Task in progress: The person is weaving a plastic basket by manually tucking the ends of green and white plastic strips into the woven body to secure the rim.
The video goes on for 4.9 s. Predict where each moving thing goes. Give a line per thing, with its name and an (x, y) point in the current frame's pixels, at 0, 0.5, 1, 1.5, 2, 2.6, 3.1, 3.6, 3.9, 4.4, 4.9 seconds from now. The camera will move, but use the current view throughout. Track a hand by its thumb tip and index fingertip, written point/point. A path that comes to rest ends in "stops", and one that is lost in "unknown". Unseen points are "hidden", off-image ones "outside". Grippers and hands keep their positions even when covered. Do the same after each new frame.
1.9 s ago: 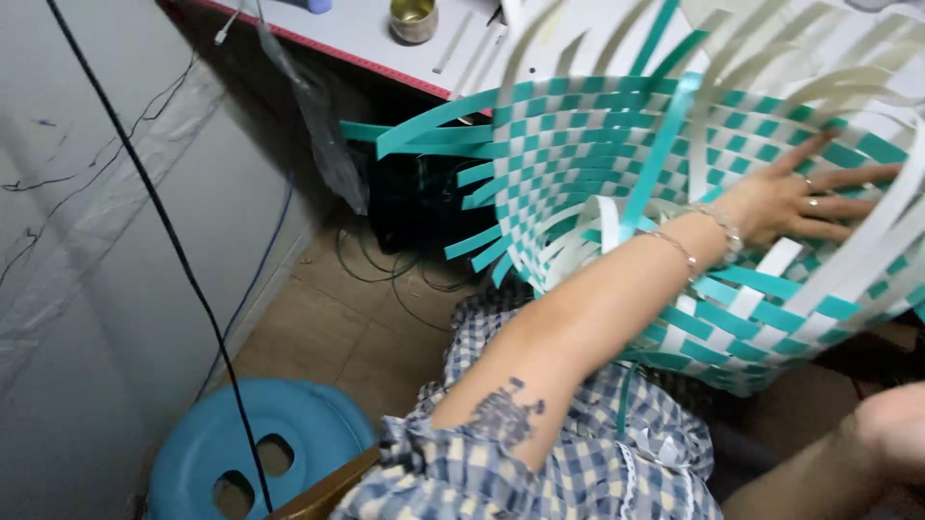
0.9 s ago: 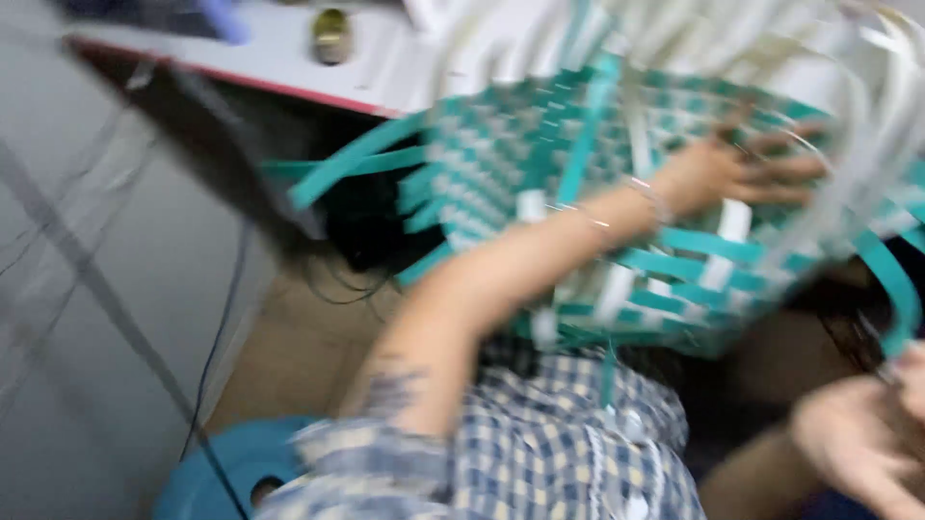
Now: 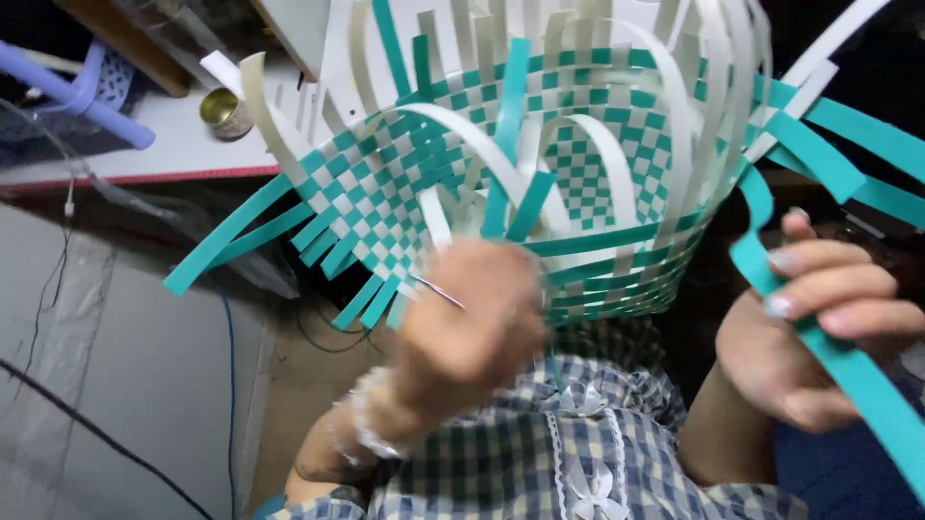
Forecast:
green and white woven plastic basket: (520, 181) (539, 177) (521, 198) (530, 195) (512, 186) (491, 193) (481, 197) stops
left hand: (531, 296)/(542, 287) (696, 229)/(658, 179) (614, 232)/(622, 180) (624, 235)/(620, 139) (645, 213)/(646, 194) (637, 214)/(652, 215) (625, 213)/(642, 212) (620, 212)/(624, 181) (612, 213)/(608, 182) (592, 234)/(598, 218) (570, 187)/(579, 185)
right hand: (858, 410)/(827, 324) (719, 242)/(740, 176) (757, 303)/(757, 270) (711, 240)/(692, 220) (753, 260)/(729, 226) (697, 199)/(725, 181) (688, 192)/(691, 185) (677, 210)/(656, 207) (642, 201)/(650, 190) (626, 190)/(645, 190) (620, 216)/(627, 211)

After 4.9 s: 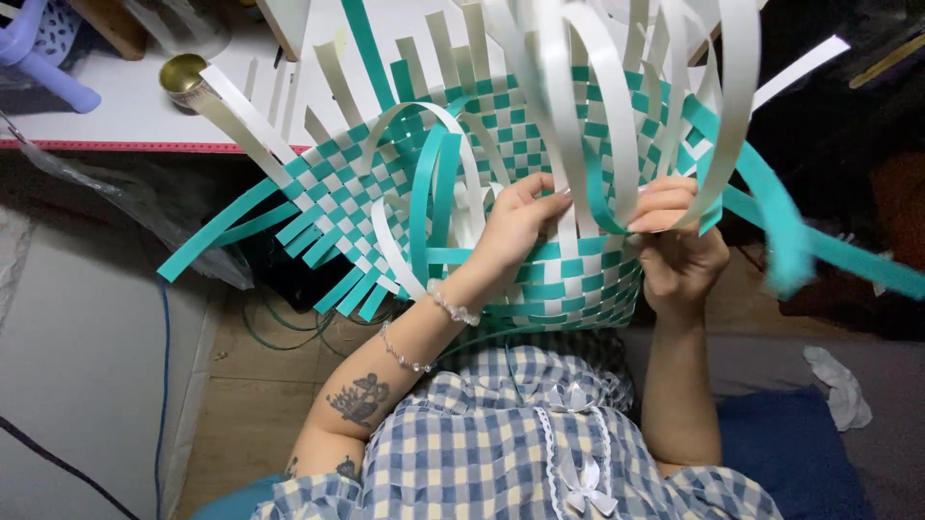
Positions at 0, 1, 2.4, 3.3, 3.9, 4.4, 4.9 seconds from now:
green and white woven plastic basket: (484, 199) (485, 198) (491, 194) (529, 196) (525, 187) (505, 192) (501, 192)
left hand: (564, 195)/(572, 194) (564, 212)/(567, 217) (532, 226)/(532, 189) (513, 269)/(475, 232) (522, 275)/(491, 238) (557, 308)/(569, 267) (542, 274)/(550, 210)
right hand: (625, 226)/(628, 222) (619, 203)/(635, 176) (606, 248)/(624, 228) (604, 249)/(647, 192) (598, 247)/(644, 210) (597, 238)/(644, 190) (595, 239)/(627, 202)

